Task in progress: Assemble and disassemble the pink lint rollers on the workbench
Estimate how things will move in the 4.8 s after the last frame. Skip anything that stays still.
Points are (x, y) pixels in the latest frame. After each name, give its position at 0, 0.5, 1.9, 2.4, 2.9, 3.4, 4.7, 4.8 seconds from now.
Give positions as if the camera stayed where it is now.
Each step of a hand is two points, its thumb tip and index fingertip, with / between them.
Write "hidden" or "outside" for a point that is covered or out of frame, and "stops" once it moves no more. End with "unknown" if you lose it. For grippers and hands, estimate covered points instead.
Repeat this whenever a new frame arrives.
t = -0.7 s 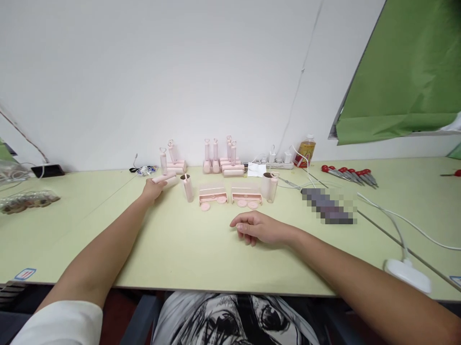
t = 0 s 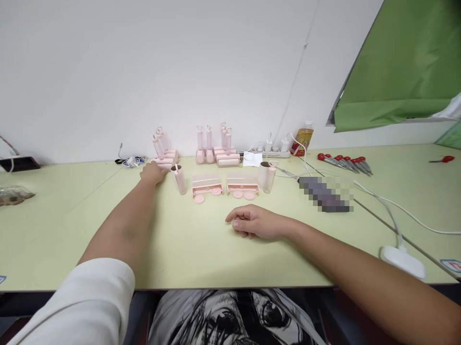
white adhesive paper roll: (179, 179) (179, 179) (178, 179) (141, 147) (261, 184) (247, 187) (234, 206) (233, 207)
round pink end cap: (199, 199) (199, 199) (199, 199) (199, 199) hidden hidden (207, 194) (209, 196)
left hand: (169, 169)/(158, 167) (172, 170)/(169, 167) (173, 178)/(175, 173) (133, 158)/(130, 157) (231, 203)/(232, 203) (219, 205)/(218, 196) (212, 196)/(208, 192) (213, 194)/(214, 191)
right hand: (230, 226)/(226, 225) (229, 227)/(225, 226) (231, 229)/(226, 227) (230, 227)/(223, 223) (251, 194)/(248, 192) (242, 194)/(239, 189) (233, 219)/(230, 209) (233, 220)/(229, 210)

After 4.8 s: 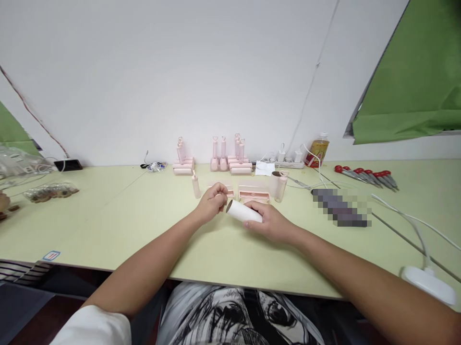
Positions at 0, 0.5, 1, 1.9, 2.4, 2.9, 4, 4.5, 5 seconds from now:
white adhesive paper roll: (244, 212) (244, 216) (245, 217) (248, 210) (249, 205) (249, 207) (251, 203) stops
round pink end cap: (222, 199) hidden hidden (236, 204) (236, 198) (236, 200) (238, 196) (243, 192) (245, 190)
left hand: (226, 198)/(226, 195) (236, 199)/(235, 212) (240, 201)/(239, 213) (238, 199)/(236, 189) (240, 203)/(234, 186) (240, 201)/(238, 196) (240, 205)/(235, 193) (216, 199)/(222, 197) (229, 214)/(231, 208)
right hand: (244, 224)/(240, 214) (244, 225)/(240, 218) (243, 225)/(241, 220) (244, 218)/(241, 212) (246, 214)/(242, 205) (246, 213)/(242, 207) (247, 209)/(243, 198) (250, 205)/(246, 194) (250, 204)/(248, 190)

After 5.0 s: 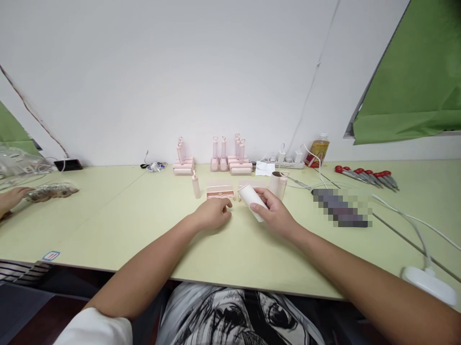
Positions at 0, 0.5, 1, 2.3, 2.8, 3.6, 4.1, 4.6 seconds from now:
white adhesive paper roll: (254, 203) (253, 203) (253, 203) (252, 218) (243, 210) (241, 206) stops
round pink end cap: (245, 191) (244, 191) (245, 190) (253, 198) hidden hidden hidden hidden
left hand: (229, 214)/(231, 209) (228, 216)/(228, 206) (228, 213)/(225, 211) (230, 215)/(224, 213) (234, 194)/(229, 210) (228, 188)/(230, 208) stops
right hand: (250, 204)/(248, 191) (249, 205)/(247, 192) (249, 204)/(248, 192) (250, 208)/(252, 200) (254, 201)/(264, 204) (253, 201)/(263, 212) stops

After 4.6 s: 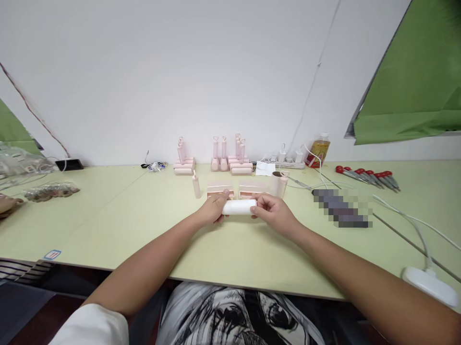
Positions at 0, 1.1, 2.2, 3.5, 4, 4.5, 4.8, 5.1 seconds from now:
white adhesive paper roll: (240, 207) (248, 195) (256, 220) (246, 217) (246, 217) (245, 216) (251, 208) (255, 201)
pink roller housing: (218, 195) (218, 195) (218, 195) (225, 201) (225, 190) (223, 187) (226, 193) (236, 199)
round pink end cap: hidden hidden (258, 205) (240, 211) (240, 210) (241, 208) (253, 192) (262, 184)
round pink end cap: (223, 208) (230, 193) hidden hidden hidden hidden hidden (247, 218)
right hand: (251, 208)/(263, 212) (260, 192)/(267, 201) (251, 209)/(252, 205) (254, 229)/(235, 201) (252, 230)/(236, 203) (252, 229)/(237, 201) (249, 218)/(250, 186) (251, 208)/(258, 181)

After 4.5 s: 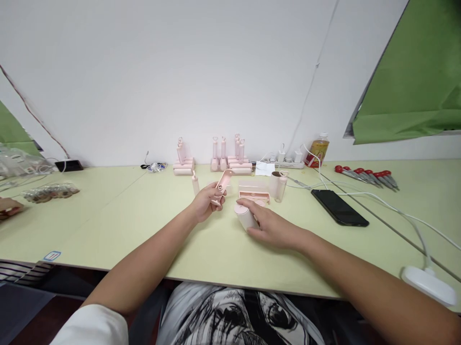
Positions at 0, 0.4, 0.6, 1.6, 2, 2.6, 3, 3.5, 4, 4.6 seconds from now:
white adhesive paper roll: (245, 217) (250, 208) (254, 201) (248, 207) stops
pink roller housing: (222, 188) (225, 194) (236, 200) (240, 203) (240, 204) stops
round pink end cap: (241, 208) (252, 192) (262, 184) (254, 190) stops
left hand: (223, 195)/(224, 188) (223, 184)/(231, 189) (235, 191)/(237, 200) (240, 194)/(241, 198) (241, 195)/(244, 200) (242, 195)/(245, 199) (242, 195)/(244, 200) (242, 195)/(243, 201) (243, 195)/(244, 200) (248, 200)/(244, 197)
right hand: (252, 229)/(236, 201) (249, 218)/(250, 186) (250, 208)/(258, 181) (246, 209)/(247, 189) (245, 211)/(247, 192) (245, 212)/(247, 192) (245, 212)/(247, 191) (245, 211)/(247, 192) (245, 209)/(247, 191) (247, 206)/(244, 198)

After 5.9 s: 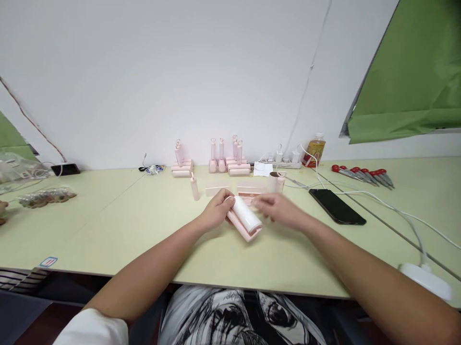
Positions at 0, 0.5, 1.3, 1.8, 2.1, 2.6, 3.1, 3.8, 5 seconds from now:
white adhesive paper roll: (246, 215) (243, 208) (248, 211) (249, 213) (250, 213) (253, 214) (253, 203) (246, 199) (246, 199)
pink roller housing: (241, 223) (240, 218) (244, 221) (247, 224) (249, 226) (250, 224) (251, 213) (246, 209) (244, 208)
round pink end cap: (236, 199) (231, 197) (237, 198) (234, 207) (235, 207) (236, 212) (238, 199) (229, 196) (228, 194)
round pink end cap: (256, 229) (254, 220) hidden hidden hidden hidden hidden (264, 204) (263, 204)
left hand: (236, 197)/(233, 201) (231, 193)/(230, 196) (239, 201)/(239, 196) (244, 216)/(237, 213) (243, 211)/(237, 213) (226, 188)/(227, 205) (235, 202)/(236, 197) (237, 204)/(237, 197) (236, 200)/(235, 192)

